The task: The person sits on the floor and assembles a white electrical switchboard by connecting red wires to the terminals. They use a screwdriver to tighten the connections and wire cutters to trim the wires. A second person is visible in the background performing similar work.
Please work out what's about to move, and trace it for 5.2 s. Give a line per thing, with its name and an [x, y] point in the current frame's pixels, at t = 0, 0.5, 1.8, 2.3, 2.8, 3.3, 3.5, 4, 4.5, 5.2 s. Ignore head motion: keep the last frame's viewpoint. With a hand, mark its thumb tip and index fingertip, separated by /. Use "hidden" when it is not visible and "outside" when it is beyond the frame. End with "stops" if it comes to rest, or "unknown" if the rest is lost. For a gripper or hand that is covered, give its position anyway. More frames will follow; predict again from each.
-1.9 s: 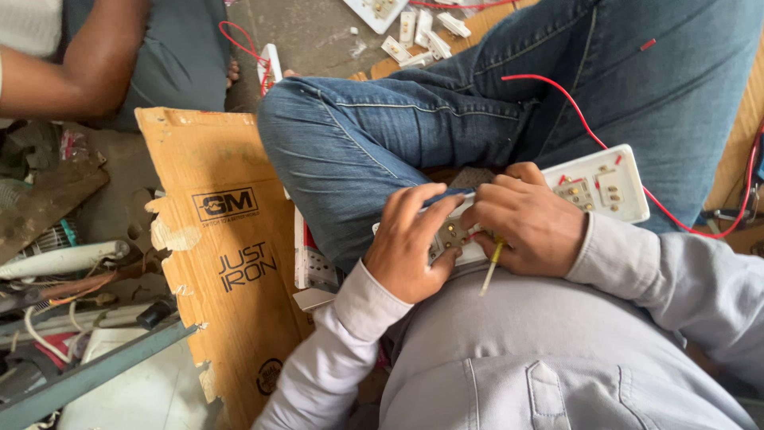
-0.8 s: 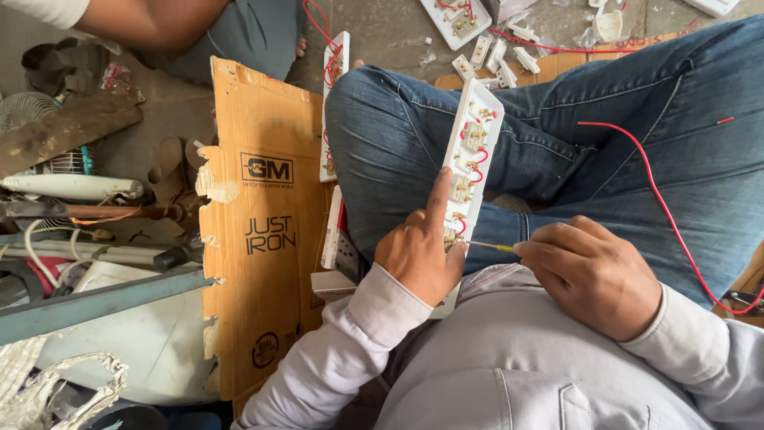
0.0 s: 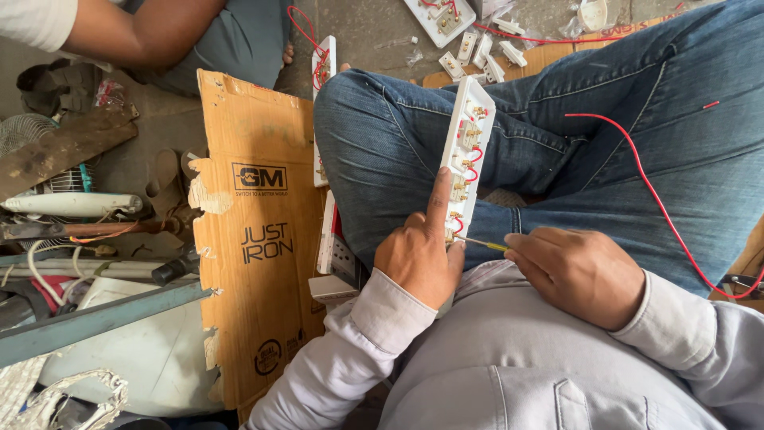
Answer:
white switchboard with exposed terminals: [461, 191] [464, 193] [469, 194] [472, 195] [472, 196] [451, 206] [450, 206] [469, 208] [542, 212] [560, 208]
yellow screwdriver: [503, 248] [511, 250] [515, 254] [514, 258] [505, 254] [554, 241] [546, 237] [669, 204] outside [637, 265]
long red wire: [660, 208] [660, 208] [660, 208] [660, 208] [660, 208] [660, 208] [660, 208] [639, 163] outside [506, 287]
left hand: [458, 248]/[436, 167] [462, 246]/[442, 168] [459, 253]/[446, 175] [461, 251]/[454, 177] [461, 253]/[458, 189] [440, 243]/[436, 235] [437, 242]/[435, 233] [438, 246]/[426, 201] [493, 220]/[529, 158] [412, 247]/[434, 245]
right hand: [513, 264]/[509, 242] [506, 264]/[520, 249] [507, 266]/[505, 243] [504, 242]/[502, 266] [501, 255]/[497, 262] [545, 230]/[529, 235] [541, 222]/[522, 231] [623, 217]/[619, 210] outside [639, 273]/[624, 256]

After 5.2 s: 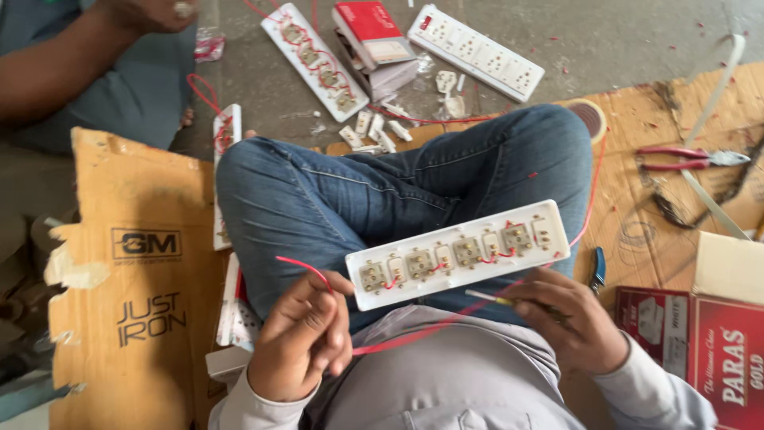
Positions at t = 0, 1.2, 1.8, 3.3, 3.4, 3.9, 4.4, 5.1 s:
yellow screwdriver: [516, 303] [475, 316] stops
long red wire: [418, 333] [427, 326] [474, 293] [466, 344] [459, 347] [458, 341] [448, 340] [473, 370]
blue-handled wire cutters: [597, 272] [597, 272] [609, 272] [511, 311] [532, 305] [470, 306] [464, 306] [485, 356]
left hand: [328, 302]/[349, 298] [286, 317]/[306, 282] [357, 316]/[379, 303] [451, 336]/[454, 330] [428, 312]/[437, 313] [437, 305]/[442, 297] [464, 309]/[417, 317] [447, 357]/[454, 344]
right hand: [518, 309]/[506, 295] [567, 298]/[555, 291] [599, 251]/[614, 244] [501, 367]/[487, 277] [513, 331]/[505, 255] [502, 326]/[464, 264] [488, 330]/[466, 282] [491, 342]/[471, 293]

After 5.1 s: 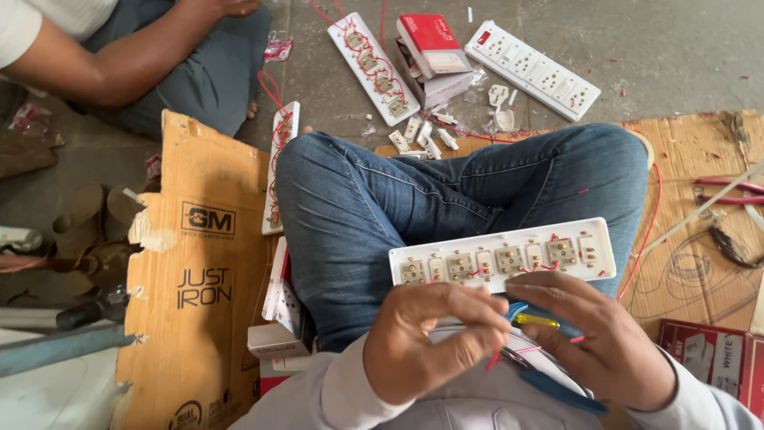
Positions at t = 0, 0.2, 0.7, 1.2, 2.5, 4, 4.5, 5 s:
white switchboard with exposed terminals: [501, 258] [501, 258] [501, 258] [501, 258] [530, 256] [538, 262] stops
long red wire: [525, 350] [643, 261] [489, 328] [509, 324] [464, 277] [468, 285] [465, 277] [461, 278]
blue-handled wire cutters: [525, 352] [559, 238] stops
left hand: [492, 344]/[499, 332] [510, 364]/[511, 342] [485, 361]/[480, 347] [480, 361]/[492, 322] [449, 279]/[442, 277] [458, 271]/[451, 276] [439, 273]/[451, 270] [437, 275]/[455, 270]
right hand: [529, 342]/[512, 293] [525, 357]/[503, 360] [497, 361]/[511, 348] [495, 341]/[517, 349] [485, 291]/[480, 282] [483, 296]/[483, 294] [478, 289]/[482, 288] [474, 288]/[473, 281]

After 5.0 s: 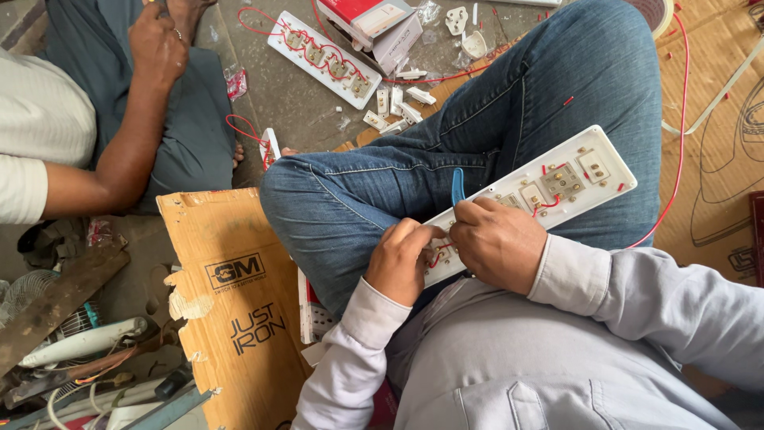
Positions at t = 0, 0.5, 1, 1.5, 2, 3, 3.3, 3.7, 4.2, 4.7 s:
white switchboard with exposed terminals: [521, 201] [518, 198] [508, 233] [437, 220] [420, 228] [428, 220] [430, 221] [431, 222] [426, 218] [423, 219]
yellow screwdriver: [522, 273] [522, 273] [522, 273] [522, 273] [522, 273] [477, 272] [474, 273] [469, 277] [484, 265] [485, 264]
long red wire: [444, 247] [498, 255] [517, 286] [511, 272] [515, 256] [474, 258] [472, 259] [465, 260] [458, 261] [457, 264]
blue-handled wire cutters: [458, 191] [458, 191] [483, 268] [496, 234] [561, 176] stops
left hand: [422, 252]/[436, 243] [436, 248]/[441, 206] [445, 285]/[440, 237] [402, 282]/[402, 272] [403, 271]/[387, 235] [417, 274]/[427, 268] [418, 273]/[428, 269] [419, 274]/[429, 272] [429, 278]/[439, 276] [431, 276]/[439, 274]
right hand: [462, 252]/[460, 244] [556, 261]/[540, 247] [547, 287]/[539, 258] [586, 240]/[538, 213] [593, 206]/[579, 191] [498, 289]/[464, 274] [497, 293]/[462, 276] [496, 308]/[453, 279] [504, 279]/[492, 270] [498, 279]/[500, 270]

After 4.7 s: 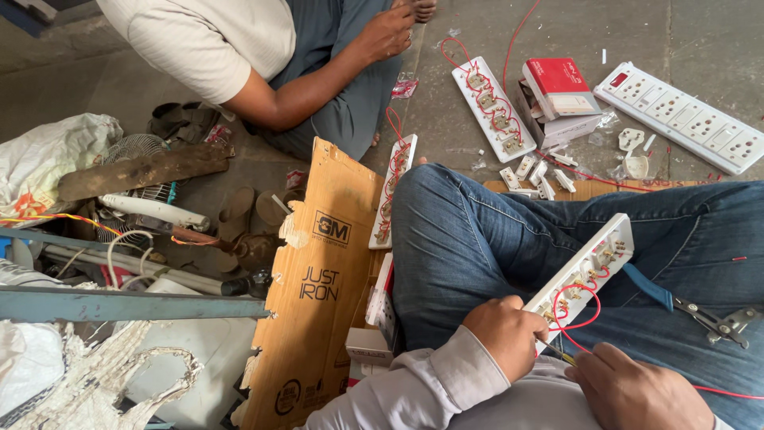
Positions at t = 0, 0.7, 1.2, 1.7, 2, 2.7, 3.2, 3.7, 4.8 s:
white switchboard with exposed terminals: [573, 284] [568, 296] [575, 298] [616, 312] [635, 306] [625, 312] [683, 279] [683, 279] [618, 314]
yellow screwdriver: [568, 360] [615, 389] stops
long red wire: [573, 342] [602, 358] [587, 353] [758, 345] [723, 364] [756, 344] outside outside [754, 348]
blue-handled wire cutters: [714, 320] [714, 320] [714, 320] [751, 347] [741, 351] outside [712, 381] [698, 400] [642, 376]
left hand: [530, 338]/[540, 341] [500, 324]/[505, 288] [566, 347]/[545, 307] [542, 320]/[536, 317] [572, 351]/[560, 346] [630, 310]/[633, 278] [714, 390]/[690, 321] [689, 382]/[723, 365] [617, 319]/[621, 306]
right hand: [578, 382]/[583, 374] [627, 399]/[618, 380] [616, 370]/[617, 364] [763, 362]/[761, 360] [759, 353]/[749, 330] outside [713, 418]/[724, 418] outside/[697, 313] outside/[636, 357]

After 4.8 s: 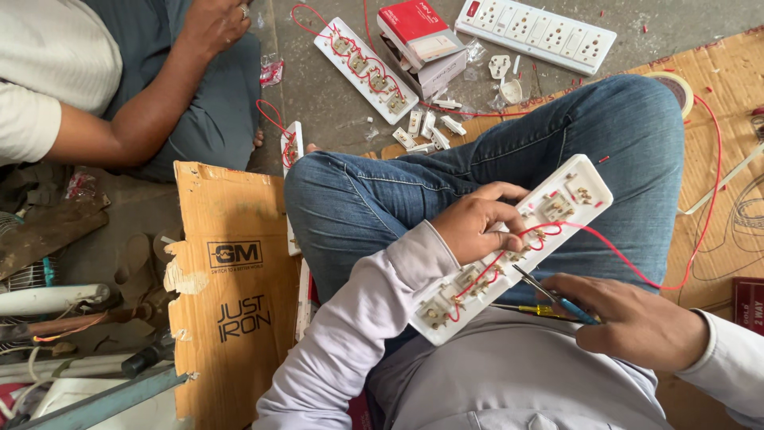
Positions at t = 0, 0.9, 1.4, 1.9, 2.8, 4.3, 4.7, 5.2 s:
white switchboard with exposed terminals: [513, 251] [525, 251] [532, 252] [527, 255] [525, 246] stops
long red wire: [615, 251] [634, 249] [634, 242] [637, 246] outside [494, 368] [494, 354] [517, 339]
blue-handled wire cutters: [552, 295] [547, 284] [544, 289] [545, 296] hidden [514, 273] [508, 276] [552, 236]
left hand: [517, 253]/[518, 240] [535, 246]/[527, 232] [542, 256]/[534, 240] [530, 246]/[523, 235] [349, 354]/[390, 350] [463, 285]/[481, 275] [502, 290]/[457, 301] [483, 278]/[451, 293]
right hand: [582, 340]/[544, 278] [563, 319]/[541, 271] [566, 325]/[542, 275] [573, 339]/[549, 284] [494, 325]/[461, 289] [521, 309]/[499, 258] [519, 310]/[501, 270] [557, 300]/[548, 237]

